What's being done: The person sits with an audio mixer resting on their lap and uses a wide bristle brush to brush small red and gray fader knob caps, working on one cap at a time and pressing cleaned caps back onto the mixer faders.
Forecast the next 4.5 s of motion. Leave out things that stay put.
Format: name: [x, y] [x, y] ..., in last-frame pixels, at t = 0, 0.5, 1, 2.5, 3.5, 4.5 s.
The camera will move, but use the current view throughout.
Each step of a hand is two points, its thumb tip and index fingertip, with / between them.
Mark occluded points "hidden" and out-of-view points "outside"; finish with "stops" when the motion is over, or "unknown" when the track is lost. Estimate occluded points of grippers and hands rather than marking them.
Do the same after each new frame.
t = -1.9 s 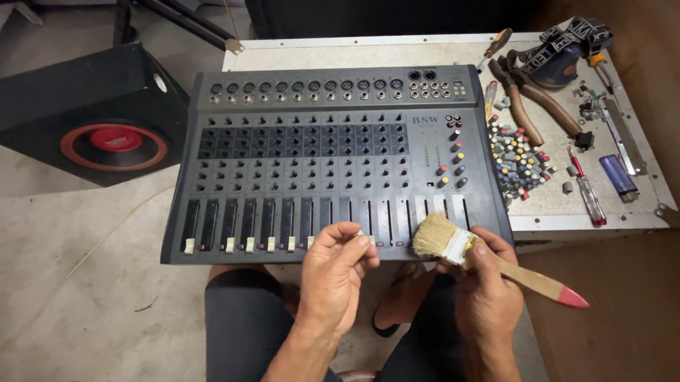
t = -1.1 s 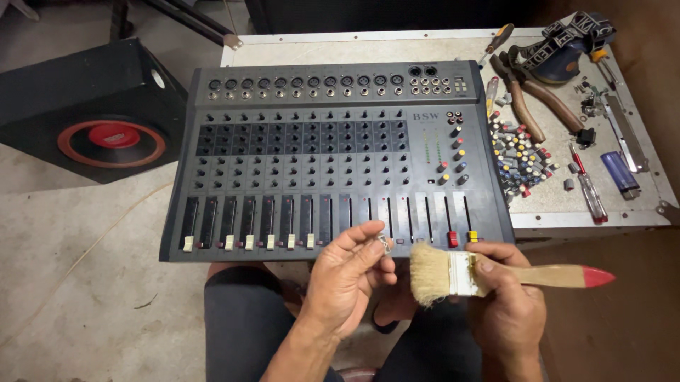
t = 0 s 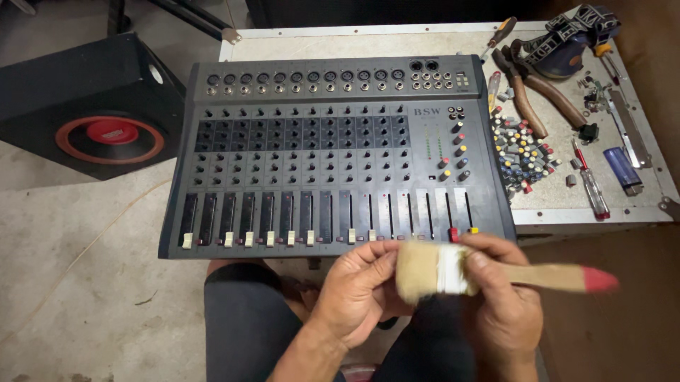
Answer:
wide bristle brush with red-tipped wooden handle: [497, 274] [506, 285] [509, 278] [511, 272] [504, 279] [507, 268]
left hand: [391, 254]/[402, 249] [378, 245]/[387, 237] [374, 240]/[382, 236] [386, 255]/[387, 240] [393, 257]/[393, 241] [387, 249]/[390, 239]
right hand: [485, 261]/[476, 240] [488, 276]/[475, 263] [497, 266]/[480, 250] [512, 258]/[490, 235] [486, 267]/[472, 252] [500, 257]/[484, 232]

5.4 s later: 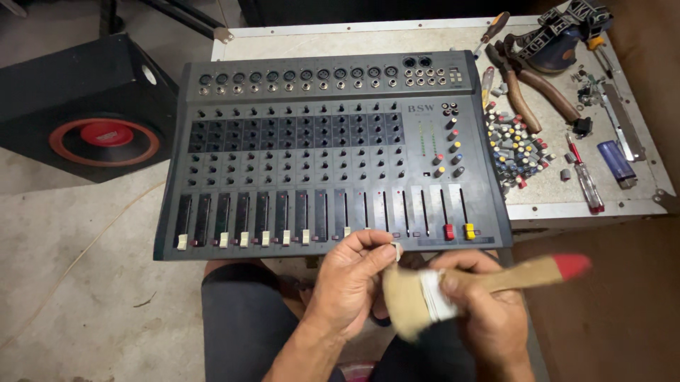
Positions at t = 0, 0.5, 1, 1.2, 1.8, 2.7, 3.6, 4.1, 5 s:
wide bristle brush with red-tipped wooden handle: [478, 286] [493, 282] [505, 269] [484, 284] [500, 279] [507, 281] [510, 288] [517, 287] [501, 289]
small light gray fader cap: [396, 251] [384, 243] [397, 250] [392, 252] [389, 247] [399, 254] [390, 247] stops
right hand: [455, 274]/[445, 259] [469, 274]/[457, 258] [483, 258]/[479, 237] [458, 270]/[446, 257] [469, 268]/[459, 253] [486, 267]/[486, 244] [477, 273]/[468, 262] [484, 271]/[473, 258] [469, 270]/[464, 255]

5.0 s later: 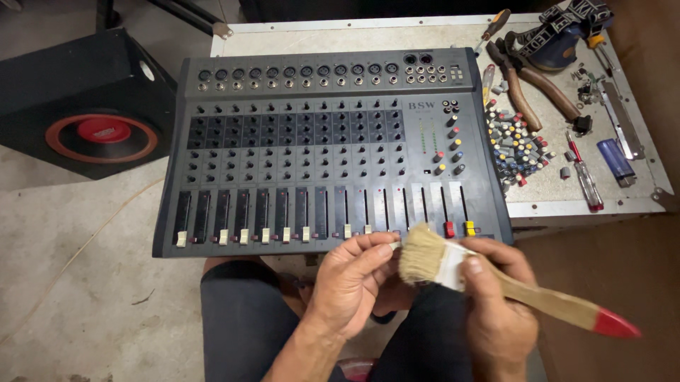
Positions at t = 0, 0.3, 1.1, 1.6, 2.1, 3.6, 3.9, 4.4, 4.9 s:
wide bristle brush with red-tipped wooden handle: [504, 284] [492, 285] [513, 281] [507, 280] [507, 280] [522, 280] [538, 279] [514, 284] [515, 283]
left hand: [380, 248]/[389, 239] [373, 244]/[384, 238] [381, 246]/[388, 240] [381, 245]/[388, 238] [371, 238]/[384, 231] [381, 248]/[386, 238] [392, 257]/[391, 237] stops
right hand: [471, 265]/[467, 250] [458, 269]/[450, 260] [486, 261]/[483, 244] [473, 260]/[469, 247] [477, 264]/[467, 256] [486, 261]/[480, 254] [505, 258]/[500, 249] [486, 262]/[482, 248] [480, 260]/[473, 251]

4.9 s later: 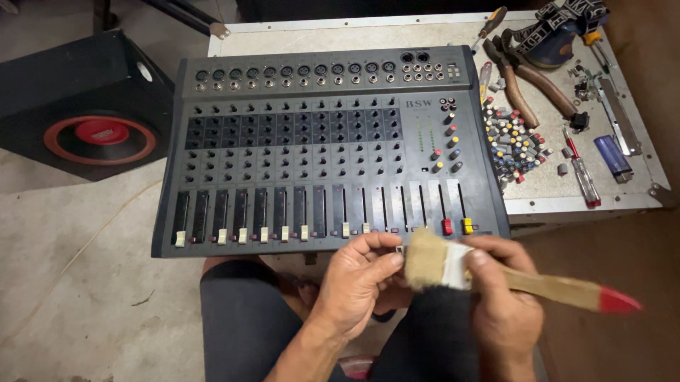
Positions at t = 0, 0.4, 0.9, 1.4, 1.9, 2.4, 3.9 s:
wide bristle brush with red-tipped wooden handle: [512, 278] [535, 274] [521, 273] [517, 278] [506, 281] [508, 278] [510, 289]
left hand: [394, 256]/[395, 243] [395, 253]/[396, 237] [394, 253]/[397, 237] [400, 261]/[399, 242] [394, 256]/[398, 236] [393, 255]/[397, 234] [381, 248]/[380, 248]
right hand: [477, 257]/[471, 247] [505, 253]/[497, 246] [492, 254]/[483, 247] [498, 252]/[491, 237] [464, 267]/[455, 254] [466, 266]/[455, 253] [468, 265]/[463, 249]

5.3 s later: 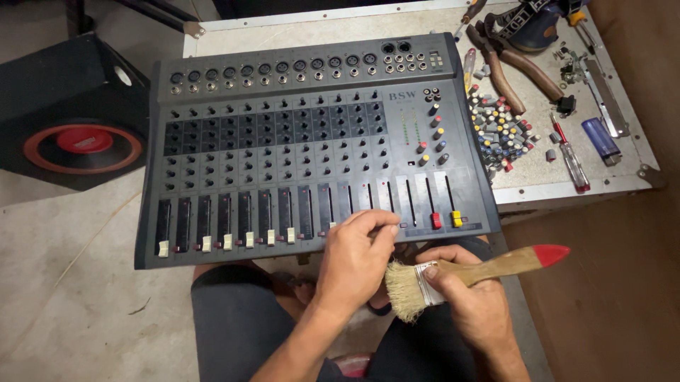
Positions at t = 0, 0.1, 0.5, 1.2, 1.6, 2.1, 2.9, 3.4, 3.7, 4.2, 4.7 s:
wide bristle brush with red-tipped wooden handle: [470, 276] [472, 277] [478, 276] [509, 276] [531, 275] [523, 270] [485, 241] [493, 258] [516, 262] [534, 262] [533, 263]
small light gray fader cap: hidden hidden hidden [403, 232] [412, 240] [419, 230] [435, 237] [391, 229] [403, 229] [422, 223] [412, 226]
left hand: [390, 226]/[392, 219] [395, 224]/[398, 217] [399, 216]/[401, 210] [399, 232]/[399, 225] [409, 246]/[408, 233] [412, 229]/[420, 222] [433, 250]/[439, 227] [395, 242]/[386, 222] [406, 240]/[398, 224] [426, 234]/[419, 218] [414, 237]/[409, 218]
right hand: [431, 271]/[424, 265] [433, 272]/[425, 265] [439, 271]/[431, 264] [466, 257]/[459, 245] [508, 256]/[492, 237] [491, 249]/[479, 237] [441, 240]/[435, 233] [453, 249]/[445, 243] [475, 246]/[465, 239] [490, 245]/[479, 236] [490, 246]/[479, 237]

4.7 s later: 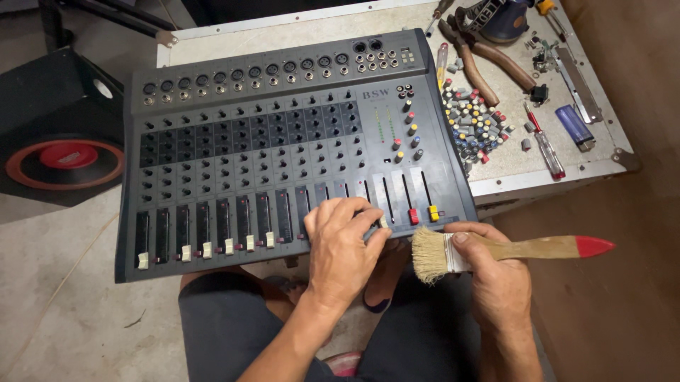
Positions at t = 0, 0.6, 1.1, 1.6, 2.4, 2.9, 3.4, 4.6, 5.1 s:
wide bristle brush with red-tipped wooden handle: [503, 250] [499, 251] [489, 252] [490, 252] [486, 253] [487, 252] [487, 252] [483, 253] [478, 252]
left hand: [385, 232]/[379, 215] [377, 233]/[369, 214] [376, 235]/[369, 216] [377, 233]/[369, 214] [378, 234]/[371, 216] [377, 234]/[368, 217] [377, 238]/[368, 216] [371, 225]/[367, 213] [351, 237]/[352, 218]
right hand: [460, 237]/[451, 228] [456, 237]/[446, 230] [447, 238]/[439, 230] [446, 239]/[437, 232] [444, 240]/[436, 231] [444, 241]/[434, 232] [446, 240]/[436, 233] [442, 241]/[432, 234] [438, 242]/[429, 235]

